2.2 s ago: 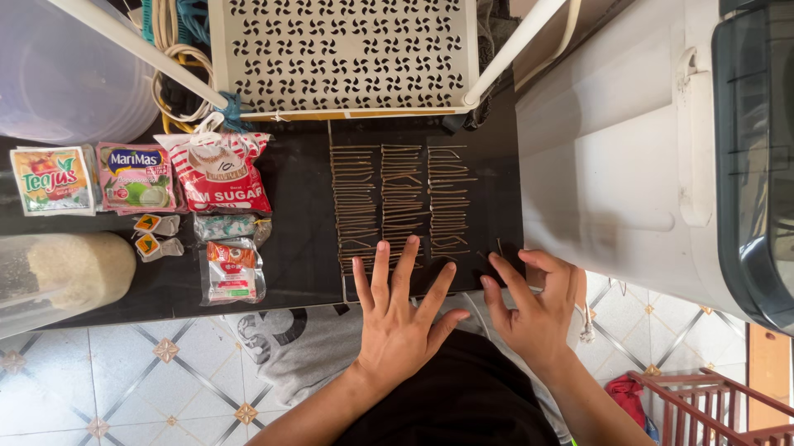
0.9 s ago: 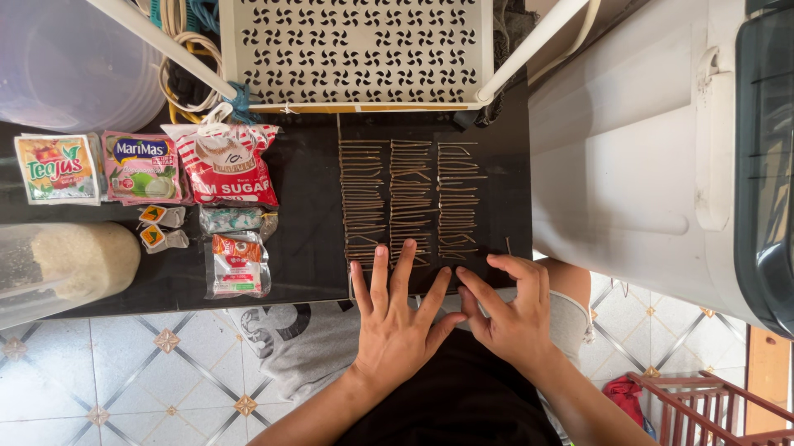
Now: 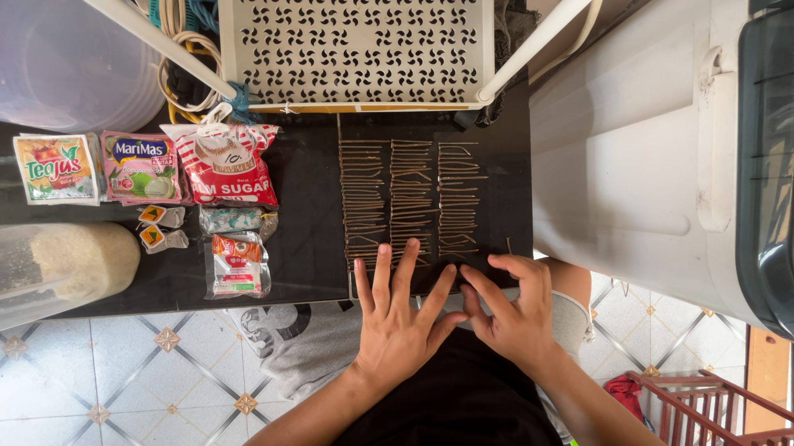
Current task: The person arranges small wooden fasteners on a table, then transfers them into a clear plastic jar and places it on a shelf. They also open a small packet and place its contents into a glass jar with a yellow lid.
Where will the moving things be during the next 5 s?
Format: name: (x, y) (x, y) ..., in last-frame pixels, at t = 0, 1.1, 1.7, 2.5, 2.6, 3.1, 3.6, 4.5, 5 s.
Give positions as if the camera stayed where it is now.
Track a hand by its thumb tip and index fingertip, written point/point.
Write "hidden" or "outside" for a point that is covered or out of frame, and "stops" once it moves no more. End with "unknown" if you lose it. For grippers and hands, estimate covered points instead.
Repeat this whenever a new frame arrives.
small brown nail: (509, 245) (509, 245) (509, 245) (497, 260) (488, 265) (468, 274) (463, 273) (459, 268) (457, 264)
right hand: (467, 284)/(467, 269) (464, 283)/(458, 261) (467, 281)/(465, 260) (508, 271)/(509, 266) (500, 275)/(500, 269) (477, 280)/(475, 272) (474, 281)/(473, 272) (465, 294)/(468, 273) (466, 288)/(468, 267)

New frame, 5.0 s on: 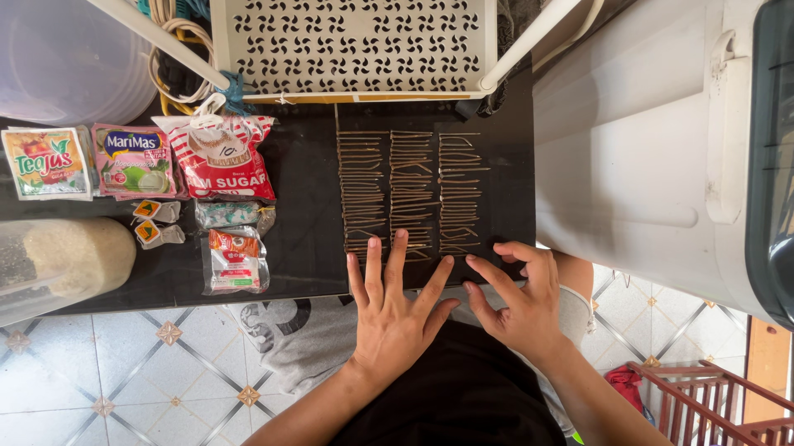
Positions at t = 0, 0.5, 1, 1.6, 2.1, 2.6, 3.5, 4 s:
left hand: (456, 300)/(451, 258) (457, 302)/(449, 259) (457, 304)/(445, 259) (347, 231)/(332, 207) (339, 213)/(325, 190) (324, 206)/(316, 186) (335, 221)/(334, 198) (131, 282)/(83, 247)
right hand: (468, 279)/(471, 258) (468, 282)/(469, 259) (470, 279)/(480, 251) (510, 210)/(523, 182) (488, 187)/(499, 158) (488, 187)/(503, 156) (498, 179)/(512, 147) (468, 185)/(483, 155)

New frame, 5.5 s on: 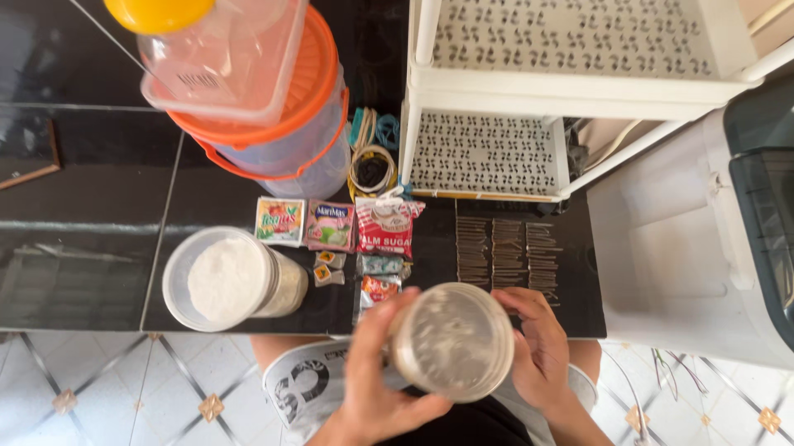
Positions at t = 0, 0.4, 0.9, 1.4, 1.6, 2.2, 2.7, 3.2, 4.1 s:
clear plastic jar with cream label: (440, 342) (462, 371) (462, 355) (454, 344) (458, 341) (475, 335) (456, 304) (450, 309) (434, 349)
clear round jar lid: (462, 341) (486, 370) (485, 355) (492, 338) (507, 334) (505, 321) (548, 279) (593, 250) (432, 236)
left hand: (457, 389)/(390, 312) (465, 408)/(449, 326) (472, 393)/(454, 308) (470, 386)/(453, 292) (466, 368)/(455, 296) (491, 384)/(463, 279) (481, 344)/(439, 260) (478, 344)/(436, 260) (464, 364)/(411, 289)
right hand: (508, 330)/(503, 295) (481, 428)/(498, 324) (461, 389)/(490, 309) (482, 370)/(485, 293) (498, 362)/(496, 287) (497, 343)/(503, 274) (537, 299)/(561, 246) (574, 263)/(602, 227) (430, 263)/(434, 220)

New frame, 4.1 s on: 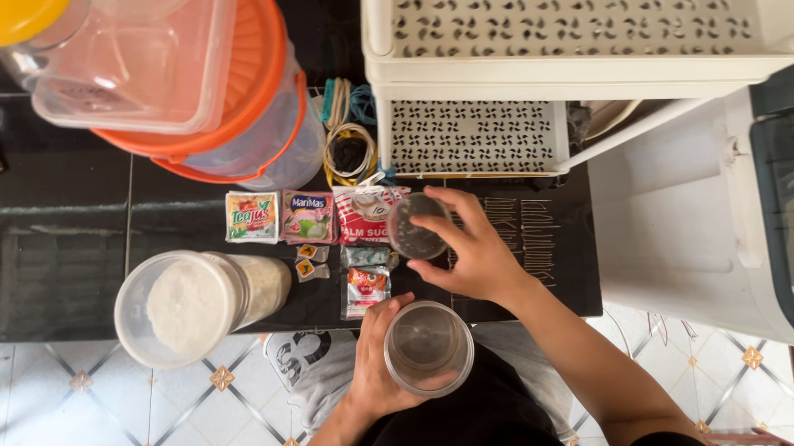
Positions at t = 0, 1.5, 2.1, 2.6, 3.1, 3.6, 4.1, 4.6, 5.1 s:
clear plastic jar with cream label: (426, 347) (423, 324) (439, 341) (436, 319) (456, 303) (480, 285) (494, 289) (490, 288) (481, 284)
left hand: (454, 370)/(392, 302) (449, 385)/(429, 294) (463, 401)/(445, 305) (453, 361)/(408, 278) (472, 344)/(428, 264) (490, 325)/(453, 244) (499, 329)/(475, 249) (497, 326)/(463, 247) (492, 319)/(452, 242)
right hand: (413, 266)/(415, 221) (442, 368)/(468, 293) (457, 376)/(465, 293) (536, 305)/(542, 275) (540, 300)/(548, 290) (542, 294)/(548, 286) (552, 314)/(560, 294) (576, 272)/(579, 258) (548, 288)/(558, 285)

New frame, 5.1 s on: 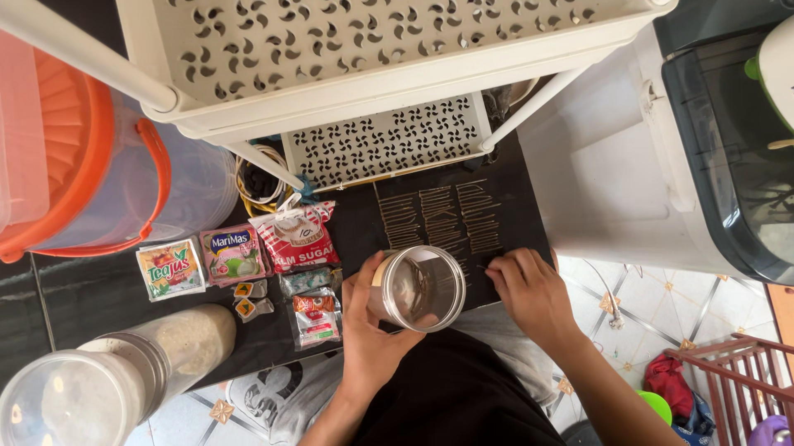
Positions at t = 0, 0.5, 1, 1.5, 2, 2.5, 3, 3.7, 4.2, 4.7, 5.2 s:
clear plastic jar with cream label: (416, 289) (432, 297) (419, 296) (417, 290) (419, 288) (421, 287) (427, 291) (420, 292) (423, 290) (425, 294) (426, 297)
bunch of brown nails: hidden (480, 247) (482, 247) (483, 248) (484, 252) (493, 242) (437, 298) hidden hidden hidden hidden
bunch of brown nails: hidden hidden hidden hidden hidden hidden (475, 231) (478, 227) (482, 240) (485, 244) (482, 249)
left hand: (434, 322)/(377, 253) (442, 328)/(401, 260) (432, 325)/(382, 259) (430, 320)/(378, 254) (436, 321)/(385, 251) (434, 322)/(385, 253) (438, 327)/(398, 259) (431, 323)/(385, 260) (434, 322)/(388, 258) (434, 326)/(391, 260) (436, 329)/(392, 263)
right hand: (490, 273)/(498, 268) (478, 313)/(489, 303) (482, 261)/(483, 240) (488, 257)/(495, 250) (491, 260)/(495, 253) (498, 252)/(506, 247) (448, 308)/(452, 290) (482, 245)/(481, 216) (490, 248)/(499, 242) (492, 254)/(502, 249) (489, 260)/(493, 249)

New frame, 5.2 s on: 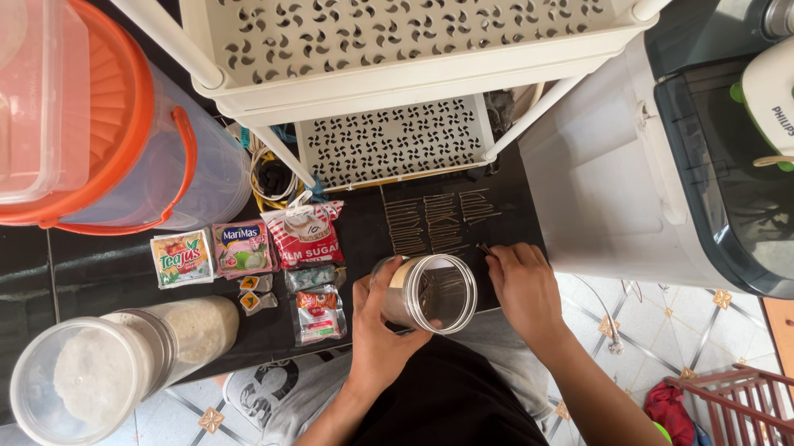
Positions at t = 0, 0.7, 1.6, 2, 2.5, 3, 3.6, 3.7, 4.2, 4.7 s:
bunch of brown nails: hidden hidden hidden (474, 204) (474, 204) (469, 208) (485, 230) (487, 233) (487, 245) (482, 249)
left hand: (437, 325)/(397, 259) (436, 326)/(397, 259) (435, 323)/(395, 256) (433, 324)/(396, 256) (428, 325)/(385, 263) (426, 333)/(381, 268) (426, 331)/(380, 268) (427, 331)/(382, 267) (434, 333)/(390, 267) (430, 337)/(387, 272)
right hand: (491, 260)/(495, 250) (497, 259)/(501, 253) (488, 251)/(495, 249) (477, 292)/(478, 284) (485, 248)/(488, 232) (477, 227)/(472, 202) (490, 238)/(501, 234) (492, 240)/(504, 237) (496, 250)/(502, 245) (489, 257)/(497, 255)

